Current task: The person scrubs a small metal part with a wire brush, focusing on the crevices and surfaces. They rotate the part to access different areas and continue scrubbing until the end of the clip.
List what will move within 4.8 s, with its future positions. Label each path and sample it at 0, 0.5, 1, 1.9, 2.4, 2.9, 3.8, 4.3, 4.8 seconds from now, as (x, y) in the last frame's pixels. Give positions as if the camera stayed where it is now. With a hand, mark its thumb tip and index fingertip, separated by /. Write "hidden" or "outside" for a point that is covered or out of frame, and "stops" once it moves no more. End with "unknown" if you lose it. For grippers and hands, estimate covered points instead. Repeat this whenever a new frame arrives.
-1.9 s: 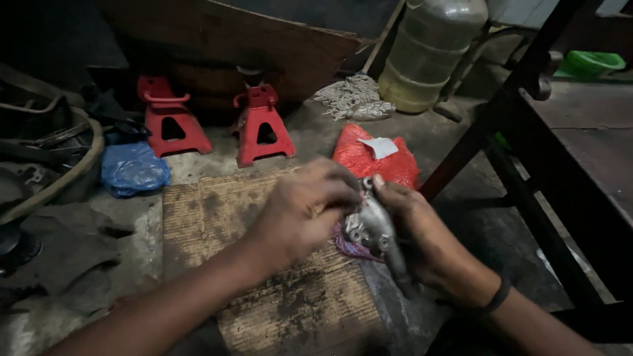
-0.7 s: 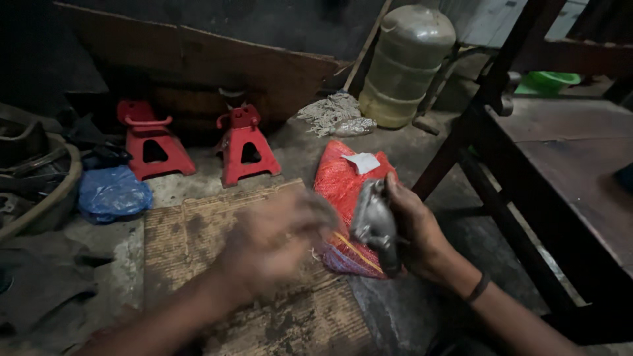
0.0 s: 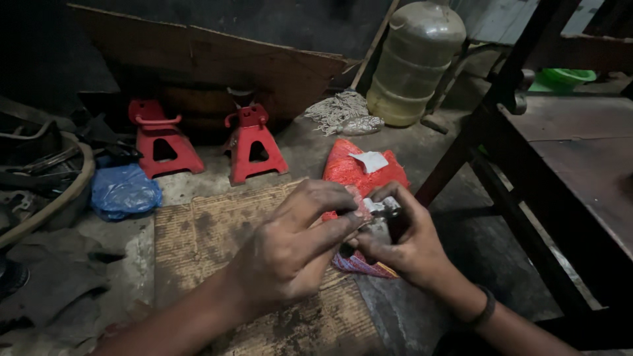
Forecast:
silver metal engine part: (379, 218) (374, 216) (362, 227) (371, 216) (365, 224) (365, 238) (365, 236) (364, 233) (365, 240)
small reddish abrasive pad: (357, 203) hidden hidden hidden hidden (330, 221) (345, 221) (335, 218) (354, 220)
left hand: (341, 239)/(356, 218) (332, 212)/(340, 201) (320, 206)/(324, 206) (337, 219)/(342, 216) (309, 190)/(303, 188) (342, 223)/(357, 204) (356, 219)/(355, 204) (343, 219)/(342, 212) (360, 221)/(361, 208)
right hand: (355, 243)/(370, 208) (358, 237)/(376, 205) (343, 246)/(362, 210) (351, 233)/(367, 206) (361, 227)/(362, 210) (355, 258)/(340, 215) (346, 257)/(343, 213) (347, 258)/(348, 223) (346, 260)/(344, 210)

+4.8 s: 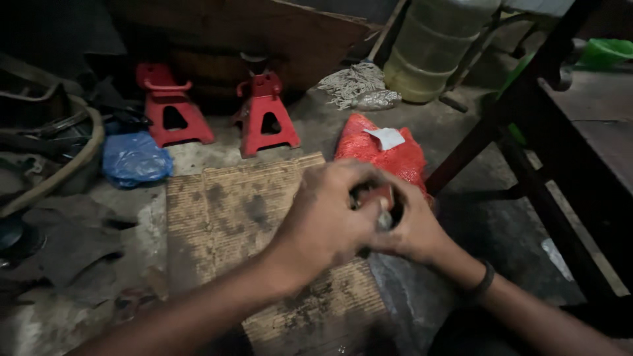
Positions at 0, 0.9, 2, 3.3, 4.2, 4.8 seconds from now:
silver metal engine part: (384, 218) (366, 214) (374, 209) (400, 190) (398, 189) (387, 191)
small reddish abrasive pad: (376, 196) (344, 195) (337, 192) (381, 181) hidden hidden
left hand: (383, 197)/(383, 184) (357, 199)/(351, 190) (352, 195)/(346, 187) (361, 218)/(376, 172) (361, 222)/(374, 196) (313, 188)/(327, 171)
right hand: (363, 237)/(362, 186) (343, 239)/(363, 201) (358, 226)/(373, 197) (372, 199)/(387, 177) (371, 209)/(379, 196) (368, 215)/(388, 193)

